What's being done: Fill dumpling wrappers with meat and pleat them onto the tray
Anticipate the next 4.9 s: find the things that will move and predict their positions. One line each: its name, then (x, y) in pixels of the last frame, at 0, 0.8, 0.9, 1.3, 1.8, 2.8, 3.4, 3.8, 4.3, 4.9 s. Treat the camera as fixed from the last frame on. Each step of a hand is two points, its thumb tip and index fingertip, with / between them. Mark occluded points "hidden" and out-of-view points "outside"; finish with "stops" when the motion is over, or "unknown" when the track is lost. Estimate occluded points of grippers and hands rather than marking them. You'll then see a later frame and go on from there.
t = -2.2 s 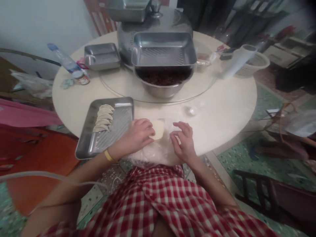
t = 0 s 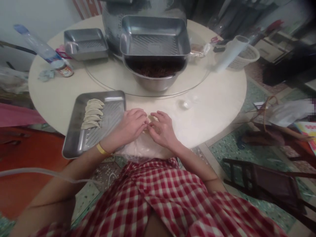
round dumpling wrapper: (151, 120) (161, 108) (160, 105) (151, 109) (138, 117) (140, 113) (140, 114) (139, 114) (137, 114) (137, 111)
long metal spoon: hidden hidden hidden hidden hidden hidden hidden hidden (147, 67) (162, 60)
spoonful of meat filling: hidden hidden hidden hidden hidden hidden hidden hidden (136, 71) (144, 62)
left hand: (147, 124)/(147, 125) (141, 136)/(148, 132) (138, 129)/(146, 122) (121, 111)/(136, 107) (121, 108)/(140, 103) (133, 105)/(140, 98) (132, 106)/(139, 100) (131, 107)/(138, 99) (129, 105)/(138, 98) (126, 104)/(137, 95)
right hand: (148, 127)/(147, 128) (153, 108)/(153, 112) (151, 104)/(152, 108) (136, 117)/(137, 119) (181, 93)/(178, 85) (149, 65)/(148, 70) (147, 68)/(147, 73) (149, 68)/(147, 74) (155, 57)/(152, 61) (181, 47)/(177, 54)

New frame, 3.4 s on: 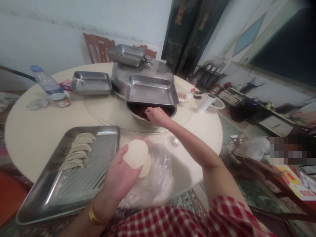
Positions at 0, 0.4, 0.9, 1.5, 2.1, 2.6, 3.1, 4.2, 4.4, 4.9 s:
round dumpling wrapper: (136, 153) (134, 154) (133, 153) (133, 151) (135, 157) (138, 159) (134, 156) (131, 157) (130, 157) (133, 158)
long metal spoon: hidden hidden (147, 110) (160, 109) (151, 147) (149, 142) (157, 146) (144, 154) (151, 153) (151, 156)
spoonful of meat filling: hidden hidden (137, 113) (146, 109) (133, 154) (137, 154) (133, 152) (130, 154) stops
left hand: (130, 147)/(136, 138) (129, 147)/(136, 138) (127, 145)/(136, 137) (125, 144)/(136, 136) (122, 144)/(139, 140) (133, 149)/(143, 142) (125, 148)/(134, 138) (122, 145)/(130, 143) (122, 145)/(130, 144) (123, 145)/(133, 145)
right hand: (147, 111)/(145, 114) (148, 111)/(146, 115) (154, 104)/(151, 107) (174, 103)/(171, 107) (176, 144)/(167, 145) (175, 134)/(169, 136) (184, 145)/(176, 144) (173, 162)/(162, 160) (183, 158)/(174, 157) (180, 160)/(170, 159)

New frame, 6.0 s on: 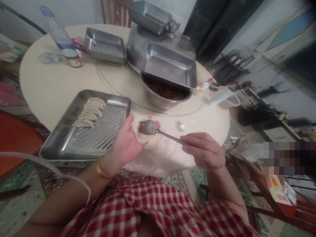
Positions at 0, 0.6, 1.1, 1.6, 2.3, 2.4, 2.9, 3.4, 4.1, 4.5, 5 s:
round dumpling wrapper: (143, 131) (144, 131) (144, 131) (145, 133) (156, 138) (156, 138) (154, 137) (154, 134) (160, 147) (159, 144) (160, 142)
long metal spoon: (164, 134) (172, 114) (180, 93) (182, 95) stops
spoonful of meat filling: (142, 128) (143, 129) (144, 129) (146, 132) (157, 137) (157, 138) (155, 136) (155, 133) (162, 144) stops
left hand: (135, 116)/(151, 117) (143, 122)/(150, 119) (139, 120)/(150, 117) (139, 121)/(150, 120) (151, 125)/(162, 124) (151, 125)/(162, 124) (145, 122)/(160, 118) (142, 118)/(160, 118) (148, 125)/(169, 131) (146, 125)/(168, 131) (148, 124)/(168, 127)
right hand: (192, 153)/(182, 151) (197, 125)/(193, 121) (190, 89)/(186, 90) (210, 103)/(203, 103) (208, 122)/(199, 116) (213, 125)/(201, 115) (178, 144)/(163, 128) (158, 175)/(152, 158) (172, 146)/(152, 136) (189, 123)/(175, 120) (197, 118)/(191, 119)

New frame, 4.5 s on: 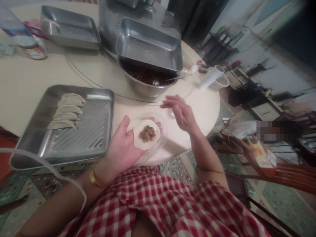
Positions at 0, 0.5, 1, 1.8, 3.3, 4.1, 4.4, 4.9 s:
round dumpling wrapper: (146, 134) (148, 132) (147, 133) (141, 125) (144, 135) (141, 129) stops
spoonful of meat filling: (147, 134) (149, 132) (150, 131) (145, 124) (146, 133) (143, 127) stops
left hand: (130, 117)/(154, 119) (132, 115)/(154, 115) (133, 116)/(155, 116) (124, 112)/(148, 111) (134, 114)/(153, 115) (125, 111)/(145, 111) stops
right hand: (174, 107)/(161, 108) (186, 103)/(180, 105) (157, 133)/(144, 120) (139, 166)/(129, 148) (144, 125)/(134, 123) (160, 132)/(148, 116) (157, 135)/(144, 118) (148, 143)/(143, 121)

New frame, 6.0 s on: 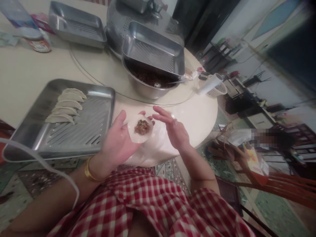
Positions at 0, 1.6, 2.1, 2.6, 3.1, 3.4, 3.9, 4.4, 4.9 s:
round dumpling wrapper: (141, 129) (143, 130) (144, 132) (146, 133) (150, 135) (148, 135) (146, 132) (145, 130) (140, 129)
spoonful of meat filling: (142, 127) (143, 128) (145, 129) (146, 131) (153, 135) hidden hidden hidden hidden
left hand: (128, 111)/(146, 112) (136, 114)/(151, 114) (145, 121)/(151, 113) (148, 123)/(155, 115) (155, 132)/(159, 125) (156, 130)/(162, 128) (155, 130)/(159, 122) (146, 127)/(155, 123) (136, 127)/(140, 121)
right hand: (171, 123)/(151, 115) (152, 144)/(151, 132) (147, 141)/(143, 142) (148, 141)/(146, 144) (151, 145)/(150, 142) (157, 134)/(156, 132) (152, 129)/(165, 109) (145, 135)/(142, 107) (148, 125)/(142, 120)

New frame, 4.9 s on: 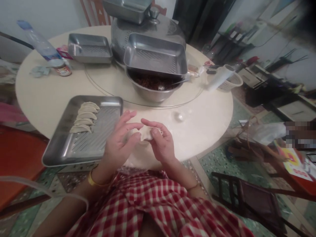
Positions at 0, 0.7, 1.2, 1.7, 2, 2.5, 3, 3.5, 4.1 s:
left hand: (140, 132)/(143, 126) (137, 132)/(139, 130) (139, 132)/(140, 130) (139, 131)/(141, 131) (140, 131)/(140, 128) (139, 132)/(140, 133) (133, 129)/(137, 127) (137, 130)/(137, 131) (137, 131)/(138, 130)
right hand: (151, 129)/(146, 124) (148, 133)/(144, 127) (146, 135)/(142, 123) (147, 130)/(143, 122) (147, 130)/(142, 125) (145, 127)/(142, 125) (145, 129)/(144, 128) (143, 129)/(142, 128) (141, 132)/(138, 131)

